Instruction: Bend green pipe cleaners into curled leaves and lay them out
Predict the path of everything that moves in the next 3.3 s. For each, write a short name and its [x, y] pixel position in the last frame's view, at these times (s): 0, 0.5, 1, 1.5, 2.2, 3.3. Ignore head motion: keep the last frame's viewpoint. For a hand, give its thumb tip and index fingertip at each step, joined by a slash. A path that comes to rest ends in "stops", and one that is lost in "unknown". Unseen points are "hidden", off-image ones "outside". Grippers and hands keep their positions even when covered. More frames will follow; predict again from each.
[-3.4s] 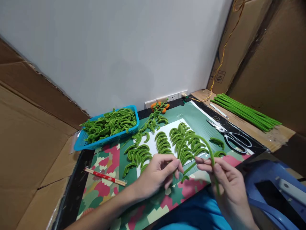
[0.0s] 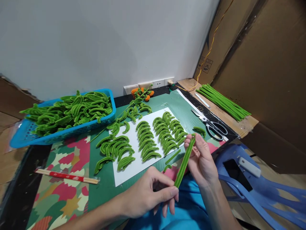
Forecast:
green pipe cleaner: [185, 162] [184, 164] [183, 161] [180, 160] [159, 155] [176, 149]
left hand: [182, 192]/[176, 210] [183, 195]/[177, 211] [181, 192]/[176, 206] [178, 179]/[176, 179] [162, 153]/[159, 156] [170, 162]/[165, 168]
right hand: [195, 135]/[192, 138] [194, 134]/[191, 137] [191, 135]/[187, 131] [190, 141]/[185, 140] [170, 169]/[169, 162] [164, 166]/[170, 168]

